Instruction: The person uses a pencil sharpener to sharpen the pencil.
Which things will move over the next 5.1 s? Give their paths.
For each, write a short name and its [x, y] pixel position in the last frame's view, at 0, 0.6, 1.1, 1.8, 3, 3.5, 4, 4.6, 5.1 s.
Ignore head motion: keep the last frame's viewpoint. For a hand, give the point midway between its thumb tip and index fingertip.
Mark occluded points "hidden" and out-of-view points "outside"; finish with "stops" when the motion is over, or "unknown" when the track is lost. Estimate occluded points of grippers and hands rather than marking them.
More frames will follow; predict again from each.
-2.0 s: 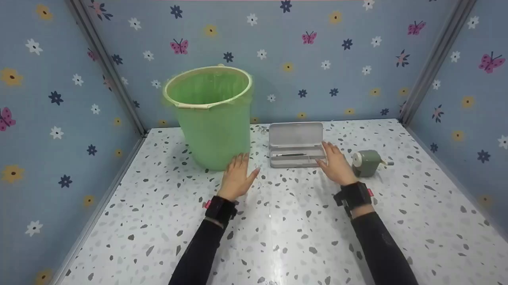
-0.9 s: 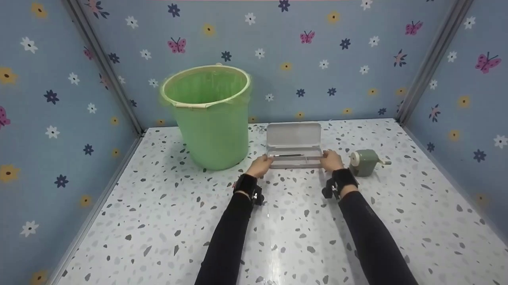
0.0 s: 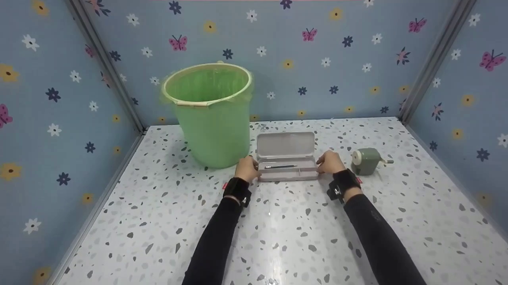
gray hinged pencil case: [287, 157] [277, 168] [261, 178] stops
dark pencil: [280, 167] [280, 167] [280, 167] [280, 167] [250, 188] [248, 181] stops
green hand-crank pencil sharpener: [366, 161] [366, 161] [366, 161] [366, 161] [366, 161] [364, 160] [364, 163] [348, 175] [326, 182]
left hand: [253, 167] [243, 178] [226, 191] [240, 178] [242, 185] [242, 178] stops
right hand: [312, 164] [304, 175] [289, 186] [285, 188] [337, 155] [359, 155] [358, 156] [343, 169] [321, 176]

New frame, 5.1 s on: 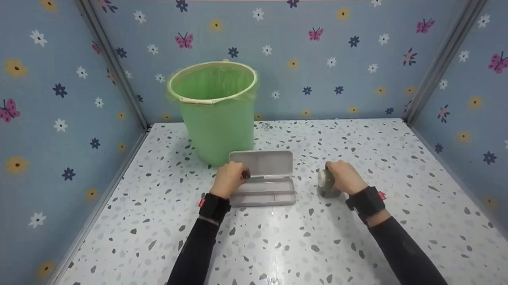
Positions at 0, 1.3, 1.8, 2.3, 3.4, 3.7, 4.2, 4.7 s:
dark pencil: [252, 177] [288, 180] [295, 182] [299, 181] [306, 181] [304, 180] [291, 181] [291, 181]
green hand-crank pencil sharpener: [330, 182] [319, 185] [320, 185] [319, 185] [319, 185] [319, 184] [323, 184] [325, 184]
left hand: [242, 175] [279, 178] [285, 180] [290, 179] [299, 178] [298, 179] [319, 177] [320, 178]
right hand: [325, 176] [315, 179] [315, 179] [315, 178] [313, 177] [314, 179] [330, 182] [332, 189]

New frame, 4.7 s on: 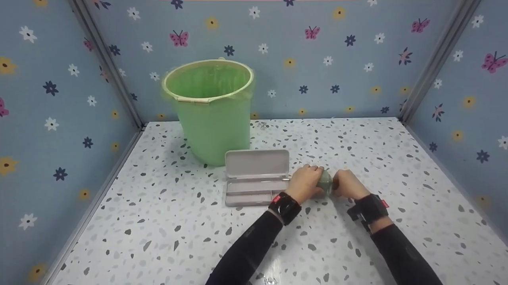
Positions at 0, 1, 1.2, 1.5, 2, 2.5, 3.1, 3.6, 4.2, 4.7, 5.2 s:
right hand: [328, 188] [331, 178] [331, 176] [330, 171] [324, 166] [327, 179] [327, 189] [328, 187] [330, 185] [331, 175] [323, 168]

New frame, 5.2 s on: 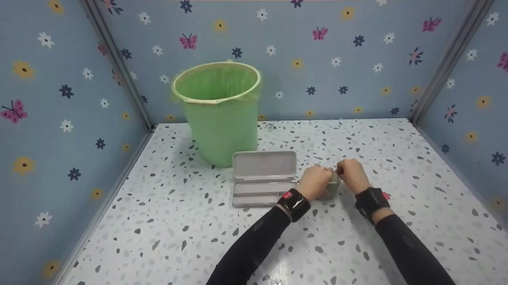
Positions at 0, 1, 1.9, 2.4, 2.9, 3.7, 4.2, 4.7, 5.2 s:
right hand: [331, 170] [338, 189] [335, 166] [333, 170] [334, 186] [340, 179] [334, 165] [334, 177] [336, 190]

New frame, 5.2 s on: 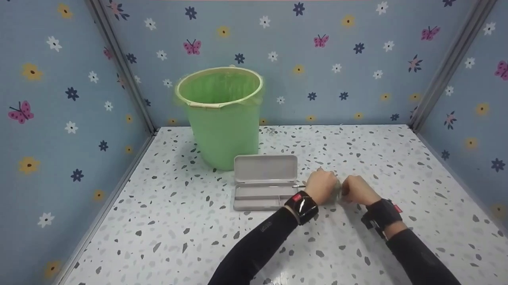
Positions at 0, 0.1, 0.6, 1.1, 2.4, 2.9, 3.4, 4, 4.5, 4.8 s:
right hand: [337, 194] [337, 195] [341, 188] [339, 177] [335, 188] [339, 195] [339, 178] [334, 170] [336, 183] [337, 192]

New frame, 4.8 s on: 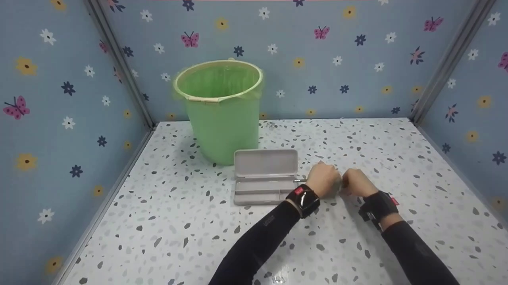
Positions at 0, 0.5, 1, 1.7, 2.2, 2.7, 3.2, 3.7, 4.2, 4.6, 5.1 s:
right hand: [337, 186] [340, 187] [341, 174] [338, 164] [336, 172] [336, 188] [340, 186] [342, 175] [335, 163] [336, 172] [336, 185]

